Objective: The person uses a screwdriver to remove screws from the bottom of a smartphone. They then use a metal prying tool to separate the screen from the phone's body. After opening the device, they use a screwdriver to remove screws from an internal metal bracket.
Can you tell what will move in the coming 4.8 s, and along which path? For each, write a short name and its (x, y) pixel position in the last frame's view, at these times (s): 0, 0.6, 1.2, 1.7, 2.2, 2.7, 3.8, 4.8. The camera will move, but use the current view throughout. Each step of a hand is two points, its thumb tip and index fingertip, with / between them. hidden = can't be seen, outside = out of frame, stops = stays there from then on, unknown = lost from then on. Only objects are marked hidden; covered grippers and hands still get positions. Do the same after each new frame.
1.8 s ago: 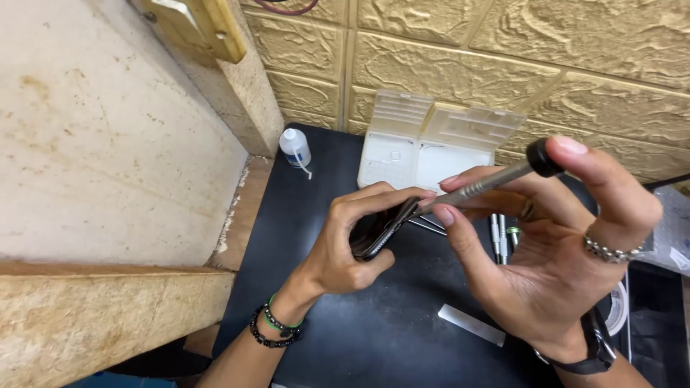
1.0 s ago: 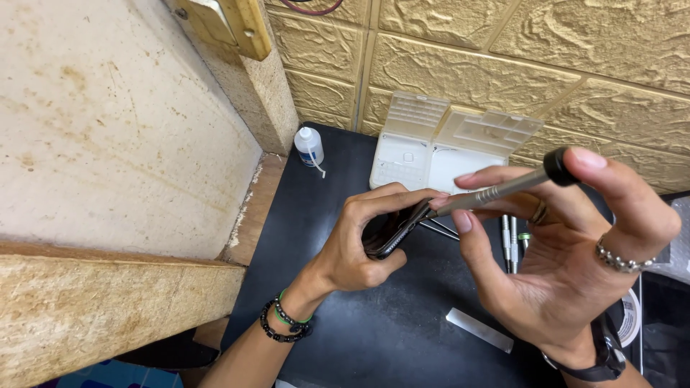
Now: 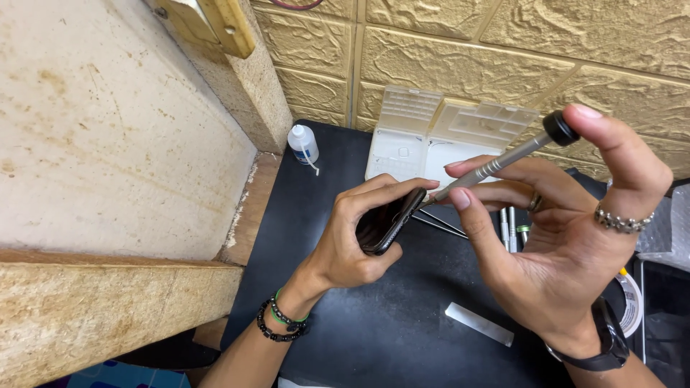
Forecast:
black smartphone: (386, 222) (383, 220) (378, 219) (376, 219) (375, 218) (368, 218) (364, 215) (372, 218)
black-capped silver screwdriver: (496, 165) (495, 160) (491, 219) (494, 219) (488, 216) (479, 155) (463, 153) (495, 132)
left hand: (393, 246)/(434, 185) (400, 233)/(424, 174) (402, 239)/(433, 176) (397, 236)/(435, 177) (396, 238)/(434, 177) (385, 237)/(425, 180) (379, 235)/(421, 177) (391, 235)/(427, 172)
right hand: (456, 184)/(569, 118) (502, 186)/(493, 101) (446, 223)/(444, 229) (444, 225)/(448, 237) (451, 229)/(468, 249) (454, 173)/(461, 170) (457, 167)/(479, 175) (497, 137)/(479, 88)

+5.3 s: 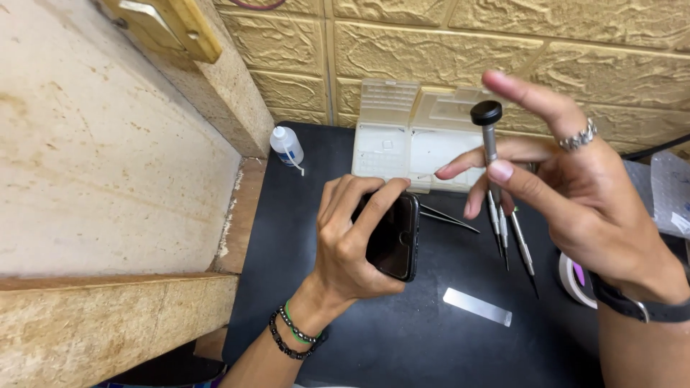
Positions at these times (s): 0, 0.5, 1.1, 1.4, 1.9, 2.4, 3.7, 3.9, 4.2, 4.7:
black smartphone: (383, 235) (381, 234) (386, 238) (386, 238) (383, 234) (380, 228) (396, 221) (388, 218) (383, 217) (373, 215)
black-capped silver screwdriver: (492, 157) (530, 226) (515, 222) (513, 221) (498, 250) (499, 226) (507, 197) (503, 190) (492, 187) (483, 184)
left hand: (413, 249)/(405, 184) (402, 252)/(408, 184) (405, 256)/(413, 185) (405, 251)/(412, 185) (407, 250)/(406, 181) (399, 246)/(405, 180) (426, 221)/(415, 173) (400, 226)/(405, 167) (398, 227)/(400, 169) (394, 235)/(394, 167)
right hand: (496, 173)/(490, 74) (499, 222)/(500, 207) (483, 211)/(602, 176) (484, 210)/(601, 179) (459, 241)/(576, 240) (459, 223)/(571, 239) (453, 218)/(560, 175) (473, 210)/(574, 164) (471, 207)/(567, 156) (446, 197)/(548, 157)

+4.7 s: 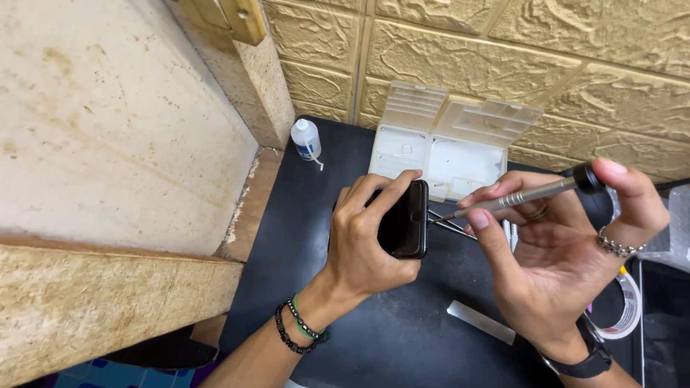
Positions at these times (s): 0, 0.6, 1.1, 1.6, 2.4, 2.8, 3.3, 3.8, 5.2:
black smartphone: (390, 220) (389, 221) (388, 220) (389, 220) (376, 221) (373, 221) (370, 221) (370, 219) (397, 262)
black-capped silver screwdriver: (513, 199) (505, 186) (503, 180) (506, 177) (483, 209) (480, 213) (476, 212) (481, 166) (518, 287)
left hand: (409, 242)/(418, 174) (412, 231)/(417, 174) (410, 232)/(415, 175) (413, 231)/(417, 175) (414, 223)/(413, 173) (420, 220)/(412, 173) (402, 227)/(408, 172) (394, 232)/(412, 176) (426, 300)/(440, 228)
right hand: (471, 209)/(588, 179) (475, 204)/(578, 150) (482, 199)/(572, 139) (473, 189)/(583, 133) (441, 215)/(439, 223) (434, 221)/(438, 233) (441, 222)/(441, 233) (466, 170)/(495, 191) (482, 287)/(539, 320)

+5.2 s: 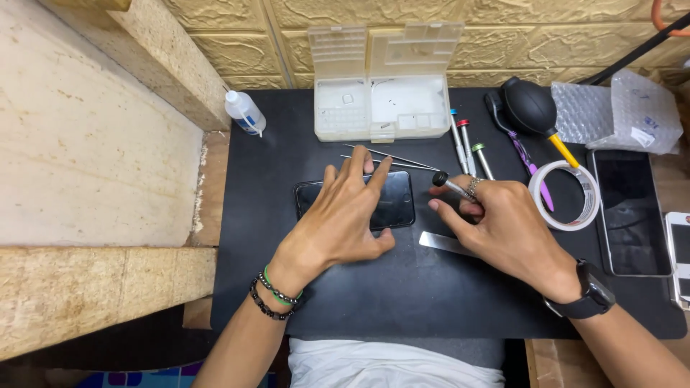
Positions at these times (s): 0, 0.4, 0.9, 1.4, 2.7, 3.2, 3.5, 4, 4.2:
black-capped silver screwdriver: (466, 195) (462, 200) (450, 208) (453, 208) stops
left hand: (390, 232)/(388, 160) (389, 232)/(379, 177) (388, 228)/(370, 199) (386, 224)/(394, 174) (392, 225)/(396, 173) (396, 232)/(400, 180) stops
right hand: (435, 205)/(489, 220) (432, 218)/(484, 224) (421, 227)/(455, 230) (420, 228)/(470, 231) (420, 225)/(426, 203) (426, 231)/(423, 206) (428, 228)/(426, 202) (425, 224)/(422, 204) (425, 223)/(421, 204)

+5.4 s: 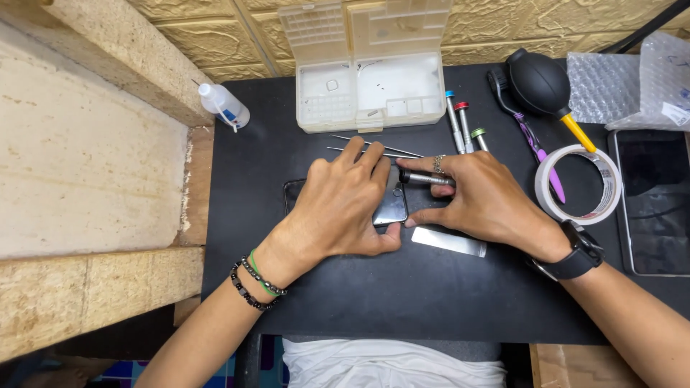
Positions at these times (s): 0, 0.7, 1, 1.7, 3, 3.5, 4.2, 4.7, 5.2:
black smartphone: (345, 202) (347, 199) (346, 199) (344, 200) (376, 200) (372, 200) (363, 198) (361, 203) (355, 216)
black-capped silver screwdriver: (441, 180) (449, 173) (499, 126) (480, 122) stops
flat metal prying tool: (448, 241) (448, 241) (448, 241) (448, 241) (436, 199) (437, 183) (434, 179) (433, 174) (463, 210)
left hand: (396, 234)/(382, 166) (395, 231)/(388, 161) (397, 224)/(385, 171) (397, 226)/(383, 171) (417, 230)/(406, 163) (424, 227)/(414, 163) (420, 216)/(415, 156) (415, 224)/(417, 156) (399, 250)/(406, 163)
right hand: (410, 227)/(401, 163) (424, 211)/(440, 184) (505, 128)/(506, 136) (444, 212)/(451, 186) (425, 216)/(422, 181) (429, 197)/(427, 173) (425, 184)/(422, 168) (421, 183)/(413, 167) (450, 208)/(447, 194)

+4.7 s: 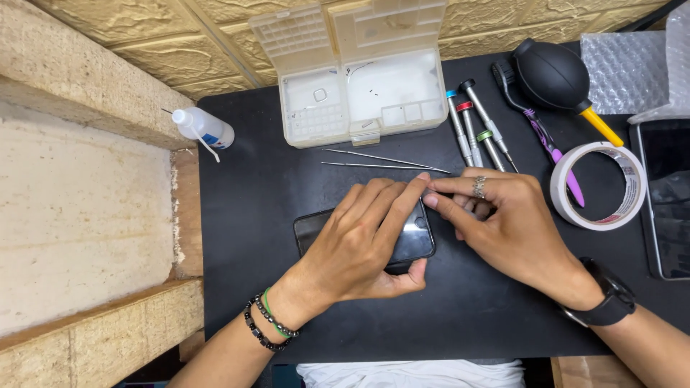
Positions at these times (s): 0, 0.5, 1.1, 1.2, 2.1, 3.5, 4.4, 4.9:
black smartphone: (364, 235) (359, 244) (394, 248) (394, 249) (351, 252) (333, 265) (353, 248) (360, 245)
flat metal prying tool: (443, 196) (480, 235) (427, 224) (426, 223) (395, 224) hidden (411, 293) (454, 216)
left hand: (426, 253)/(424, 180) (409, 275)/(412, 186) (383, 277)/(396, 186) (383, 277)/(396, 186) (301, 299)/(288, 214) (299, 299)/(273, 217) (348, 279)/(318, 235) (359, 276)/(333, 241)
right hand: (429, 202)/(419, 184) (464, 232)/(459, 215) (406, 277)/(404, 191) (406, 274)/(404, 190) (398, 274)/(382, 199) (309, 293)/(307, 280) (404, 298)/(399, 273) (441, 225)/(445, 198)

